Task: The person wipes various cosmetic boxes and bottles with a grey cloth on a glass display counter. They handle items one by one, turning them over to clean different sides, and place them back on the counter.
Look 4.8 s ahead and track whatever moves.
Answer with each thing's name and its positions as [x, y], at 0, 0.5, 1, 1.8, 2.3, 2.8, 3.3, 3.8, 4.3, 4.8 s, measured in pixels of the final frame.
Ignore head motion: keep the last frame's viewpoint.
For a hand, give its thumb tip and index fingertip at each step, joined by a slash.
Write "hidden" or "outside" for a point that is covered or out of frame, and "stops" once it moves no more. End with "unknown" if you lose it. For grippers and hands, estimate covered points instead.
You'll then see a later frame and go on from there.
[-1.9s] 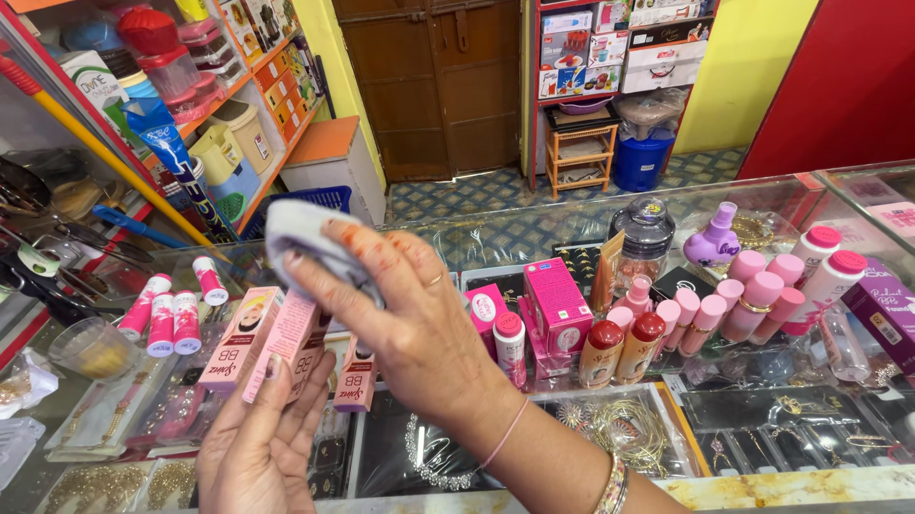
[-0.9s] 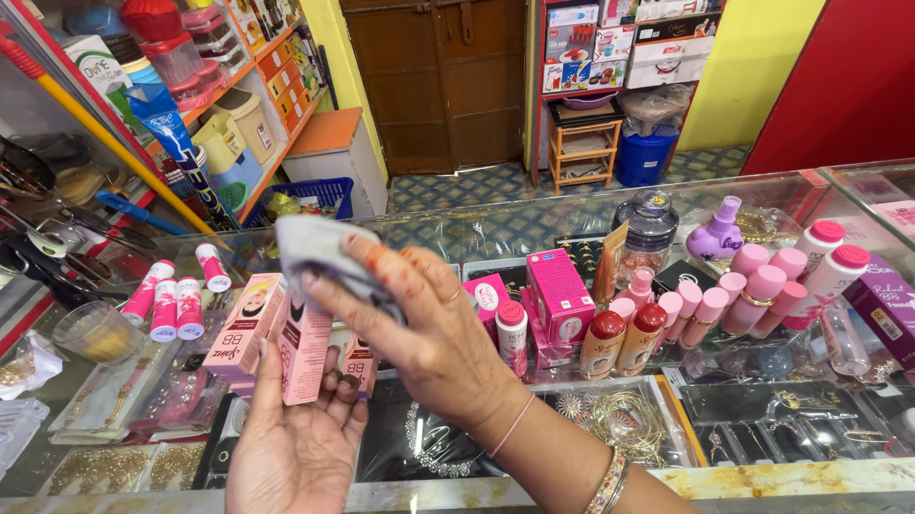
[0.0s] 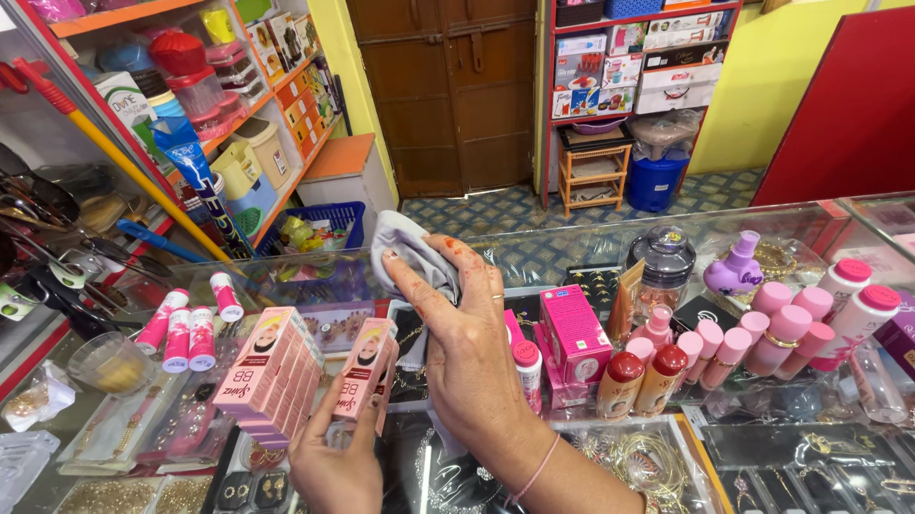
grey cloth: [407, 254] [402, 257] [349, 288] [281, 346] [370, 259] [285, 337] [379, 255] [281, 325] [338, 292] [334, 280]
pink Spinz BB cream box: [254, 357] [254, 357] [251, 360] [322, 332] [303, 334] [319, 314] [301, 335] [310, 342] [301, 376] [328, 402]
left hand: [373, 409]/[337, 376] [392, 412]/[342, 387] [295, 386]/[206, 377] [318, 387]/[272, 373] [310, 387]/[258, 360] [242, 378]/[280, 363] [283, 382]/[257, 353] [298, 391]/[197, 369] [286, 388]/[258, 366] [286, 372]/[268, 367]
right hand: [439, 314]/[390, 253] [436, 318]/[385, 260] [392, 351]/[331, 293] [323, 409]/[262, 364] [399, 315]/[352, 259] [320, 409]/[271, 363] [407, 316]/[358, 256] [320, 390]/[266, 341] [385, 350]/[322, 300] [385, 331]/[319, 287]

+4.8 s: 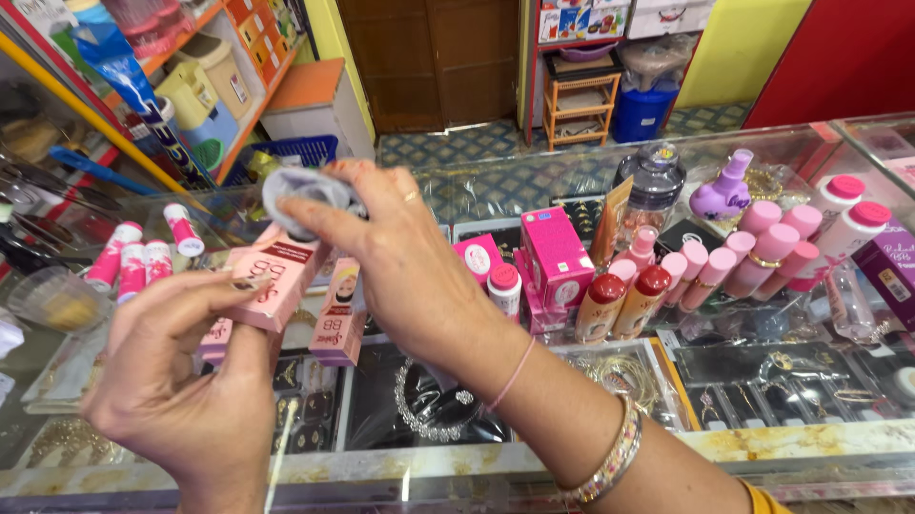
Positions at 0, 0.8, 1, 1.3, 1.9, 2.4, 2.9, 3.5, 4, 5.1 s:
grey cloth: [305, 197] [399, 159] [400, 158] [399, 162] [316, 194] [288, 243] [303, 221] [225, 277] [335, 187] [318, 163]
pink Spinz BB cream box: [277, 276] [333, 273] [342, 278] [343, 283] [327, 303] stops
pink Spinz BB cream box: [219, 328] [219, 328] [219, 328] [219, 328] [235, 288] [244, 298] [272, 288] [278, 250] [269, 277] [254, 245]
left hand: [258, 297]/[235, 290] [341, 332]/[304, 308] [349, 331]/[309, 313] [350, 337]/[307, 319] [274, 312]/[200, 295] [270, 313]/[207, 292] [284, 311]/[218, 282] [183, 308]/[230, 292] [235, 297]/[226, 283] [226, 292]/[228, 271]
right hand: [365, 255]/[288, 204] [441, 213]/[383, 147] [444, 216]/[382, 147] [444, 220]/[381, 155] [368, 246]/[302, 193] [338, 294]/[275, 233] [351, 298]/[291, 220] [280, 354]/[222, 306] [377, 261]/[317, 193] [376, 244]/[319, 186]

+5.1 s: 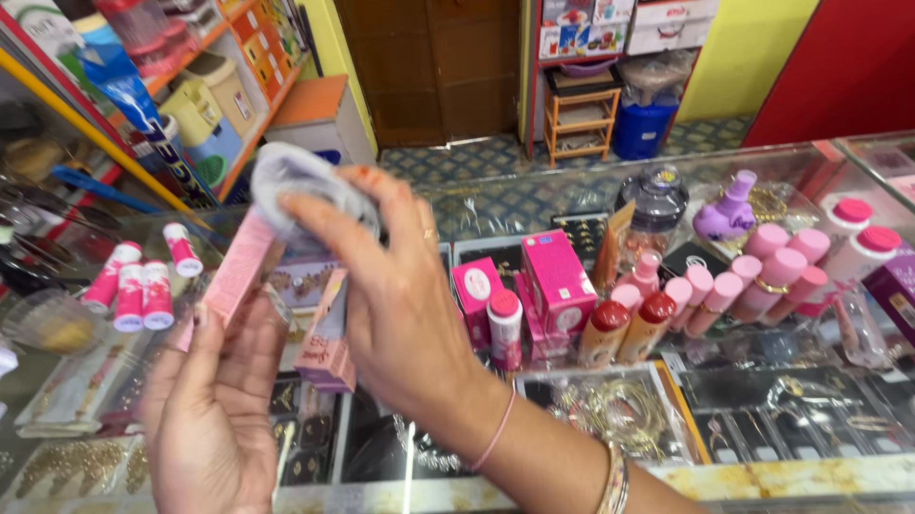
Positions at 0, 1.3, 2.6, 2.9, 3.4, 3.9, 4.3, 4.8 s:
grey cloth: [303, 190] [366, 190] [327, 220] [298, 253] [272, 276] [181, 280] [193, 270] [280, 253]
pink Spinz BB cream box: [236, 274] [323, 314] [312, 315] [309, 334] stops
pink Spinz BB cream box: [225, 355] [225, 355] [225, 355] [233, 338] [201, 343] [109, 357] [170, 362] [204, 321]
left hand: [210, 319]/[214, 296] [336, 343]/[296, 337] [335, 345]/[276, 331] [268, 370]/[196, 351] [230, 363]/[169, 354] [168, 321]/[103, 282] [238, 318]/[172, 283] [140, 313]/[110, 280]
right hand: [364, 271]/[303, 214] [402, 246]/[378, 202] [374, 274]/[340, 230] [340, 292]/[311, 258] [316, 306]/[284, 279] [269, 326]/[194, 290] [275, 327]/[196, 276] [291, 356]/[269, 254]

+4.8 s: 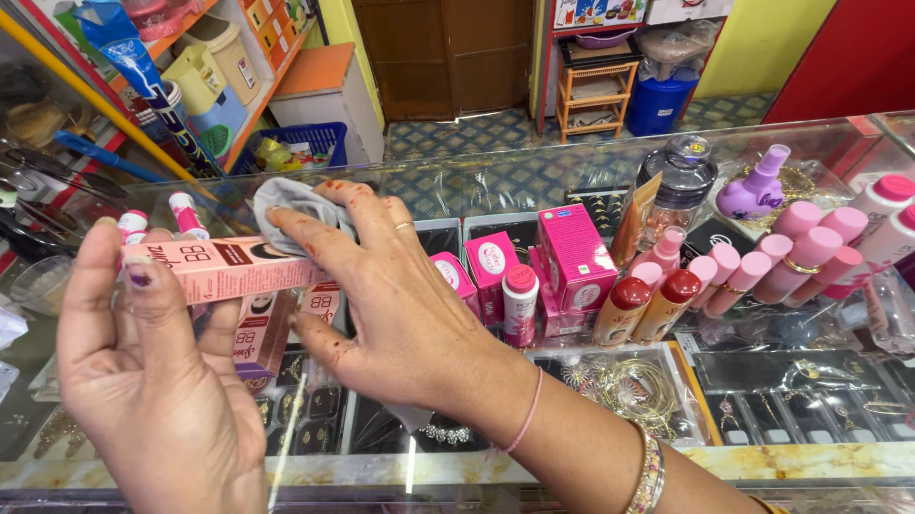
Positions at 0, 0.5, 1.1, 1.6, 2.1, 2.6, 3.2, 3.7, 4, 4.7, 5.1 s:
grey cloth: [297, 211] [348, 192] [325, 170] [257, 209] [231, 233] [354, 154] [376, 241] [375, 263] [376, 271] [326, 244] [294, 262]
pink Spinz BB cream box: [222, 270] [267, 272] [278, 269] [282, 256] [334, 229] [290, 267] [313, 242] [330, 255] stops
pink Spinz BB cream box: [254, 328] [254, 328] [254, 328] [254, 328] [254, 328] [254, 328] [254, 328] [254, 328] [254, 328] [261, 313] [243, 311]
left hand: [153, 268]/[121, 234] [238, 258]/[211, 260] [204, 276]/[247, 269] [218, 295]/[257, 281] [272, 307]/[247, 268] [253, 314]/[235, 282] [271, 293]/[287, 289] [308, 306]/[309, 301] [317, 304]/[314, 303] [288, 359]/[237, 317] [267, 345]/[215, 314]
right hand: [308, 319]/[286, 211] [351, 248]/[335, 184] [361, 268]/[307, 173] [307, 290]/[266, 253] [285, 306]/[219, 241] [372, 231]/[343, 150] [407, 259]/[362, 227] [399, 287]/[366, 247] [390, 296]/[367, 254] [362, 283]/[321, 244] [346, 289]/[292, 262]

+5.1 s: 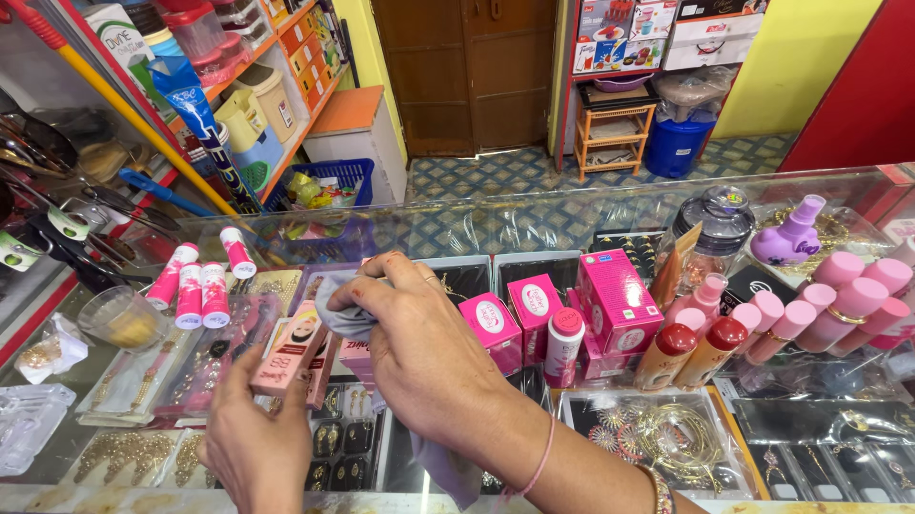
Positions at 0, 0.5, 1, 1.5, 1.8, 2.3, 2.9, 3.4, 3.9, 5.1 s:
grey cloth: [343, 306] [234, 283] [413, 186] [284, 266] [371, 166] [366, 241] [340, 243] [447, 180] [416, 247] [413, 272]
pink Spinz BB cream box: [289, 350] [321, 256] [361, 285] [363, 218] [385, 280] [319, 239] [387, 249] [346, 255] [359, 276] [368, 298]
left hand: [302, 381]/[254, 349] [296, 343]/[149, 276] [328, 347]/[240, 273] [278, 326]/[310, 289] [297, 314]/[361, 288] [265, 308]/[329, 289] [334, 326]/[314, 284] [325, 336]/[294, 299] [365, 349]/[327, 308] [370, 362]/[338, 319]
right hand: [391, 333]/[341, 305] [298, 384]/[227, 311] [432, 262]/[401, 177] [331, 373]/[294, 303] [416, 248]/[371, 179] [420, 306]/[370, 252] [361, 320]/[319, 244] [481, 246]/[443, 167] [432, 296]/[409, 236] [440, 320]/[414, 264]

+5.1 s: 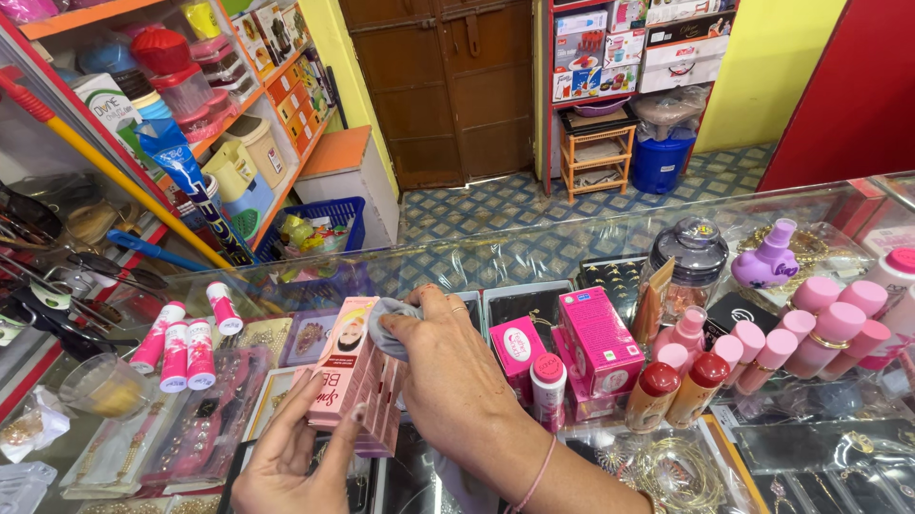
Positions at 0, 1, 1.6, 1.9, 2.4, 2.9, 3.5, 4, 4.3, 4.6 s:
grey cloth: [390, 326] [373, 312] [328, 352] [307, 346] [294, 292] [300, 346] [399, 213] [406, 262] [393, 279] [394, 285]
pink Spinz BB cream box: hidden [301, 421] [284, 416] [216, 380] [270, 385] [278, 285] [362, 334] [291, 334] [324, 333] [333, 337]
left hand: [355, 417]/[320, 376] [263, 406]/[242, 381] [295, 445]/[261, 410] [239, 426]/[157, 394] [300, 414]/[118, 370] [241, 380]/[272, 339] [308, 378]/[352, 350] [306, 389]/[268, 368] [342, 377]/[300, 355] [353, 364]/[309, 355]
right hand: [420, 372]/[391, 317] [416, 346]/[368, 303] [370, 387]/[324, 348] [365, 391]/[299, 328] [325, 370]/[272, 296] [347, 418]/[284, 383] [449, 288]/[397, 223] [447, 310]/[393, 254] [440, 333]/[382, 274] [438, 332]/[381, 280]

